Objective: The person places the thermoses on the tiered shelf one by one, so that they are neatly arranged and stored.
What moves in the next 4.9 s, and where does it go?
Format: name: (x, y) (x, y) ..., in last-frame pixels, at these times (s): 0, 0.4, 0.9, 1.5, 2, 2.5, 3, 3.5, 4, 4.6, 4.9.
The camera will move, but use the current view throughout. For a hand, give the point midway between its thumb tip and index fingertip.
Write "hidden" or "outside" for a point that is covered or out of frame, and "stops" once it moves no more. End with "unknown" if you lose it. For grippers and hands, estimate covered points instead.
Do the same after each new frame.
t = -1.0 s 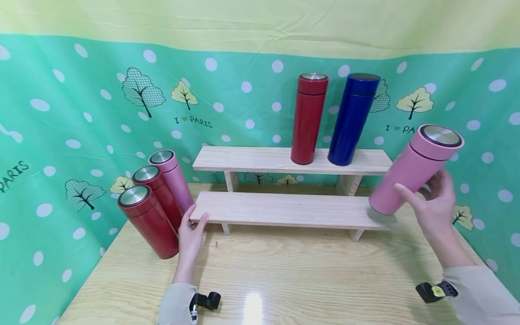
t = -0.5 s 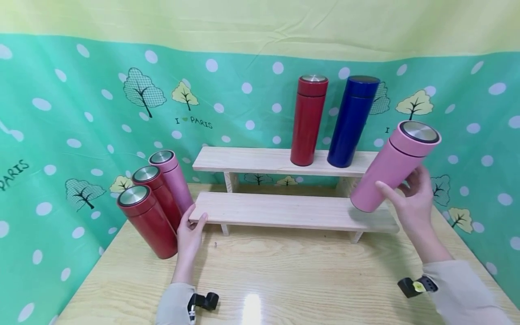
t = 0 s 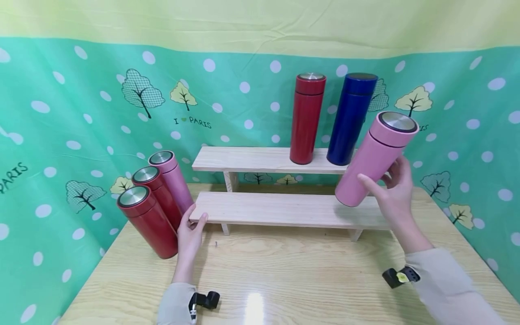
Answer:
pink thermos: (375, 159) (357, 155) (331, 149) (300, 144) (280, 137) (267, 128) (260, 119) (252, 112) (248, 116) stops
right hand: (373, 162) (355, 158) (329, 152) (299, 147) (278, 138) (265, 127) (259, 116) (250, 109) (247, 113) stops

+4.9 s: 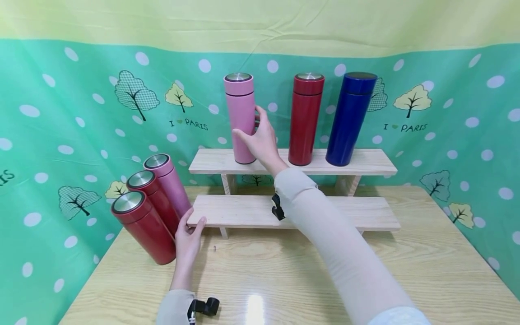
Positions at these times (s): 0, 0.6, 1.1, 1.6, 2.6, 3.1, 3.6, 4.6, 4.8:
right hand: (241, 115) (242, 116) (250, 122) (263, 136) (341, 186) (372, 197) (391, 200) (392, 205) (388, 208)

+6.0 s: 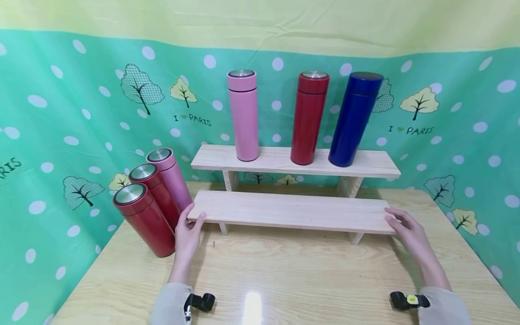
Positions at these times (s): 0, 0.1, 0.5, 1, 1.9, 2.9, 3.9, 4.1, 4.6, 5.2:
red thermos: (146, 221) (146, 221) (146, 221) (146, 221) (146, 221) (146, 221) (148, 221) (146, 220) (154, 209) (187, 194)
left hand: (193, 209) (194, 209) (194, 209) (190, 222) (141, 246) (137, 227) (145, 226) (145, 225) (153, 217) (186, 203)

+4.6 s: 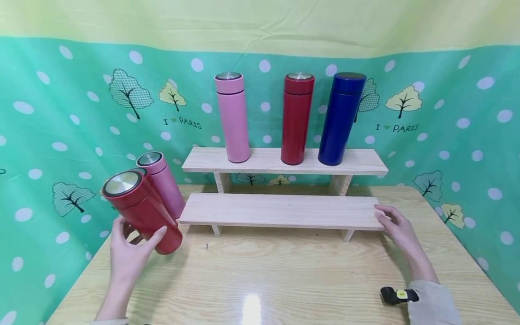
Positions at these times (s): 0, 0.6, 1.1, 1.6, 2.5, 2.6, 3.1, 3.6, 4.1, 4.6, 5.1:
red thermos: (144, 212) (177, 196) (207, 185) (235, 175) (287, 174) (292, 174) (317, 174) (336, 176) (346, 178) stops
left hand: (144, 220) (176, 205) (205, 192) (233, 183) (282, 180) (287, 180) (310, 180) (330, 181) (340, 183) stops

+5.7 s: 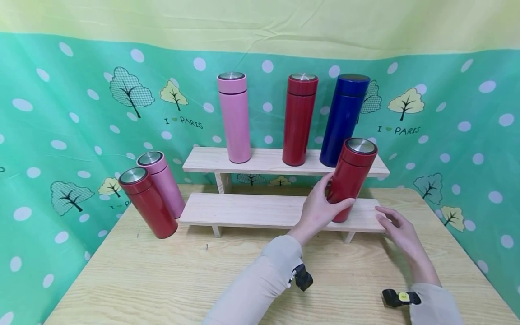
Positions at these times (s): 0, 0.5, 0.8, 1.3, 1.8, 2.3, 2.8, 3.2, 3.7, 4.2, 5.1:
left hand: (345, 184) (337, 183) (331, 190) (293, 200) (244, 205) (201, 209) (172, 218) (147, 217) (137, 217) (134, 210) (146, 204)

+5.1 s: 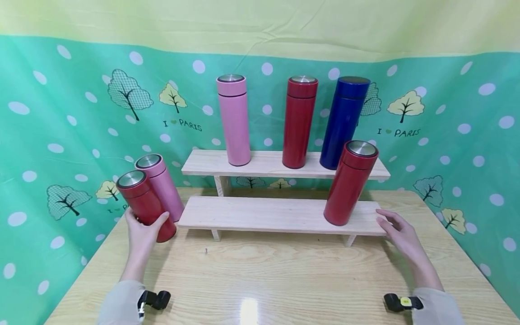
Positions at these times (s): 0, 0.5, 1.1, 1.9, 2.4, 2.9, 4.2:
red thermos: (146, 206) (147, 206) (144, 208) (122, 207) (127, 200) (150, 196) (227, 185)
left hand: (145, 207) (145, 206) (142, 207) (125, 209) (132, 204) (154, 199) (228, 191)

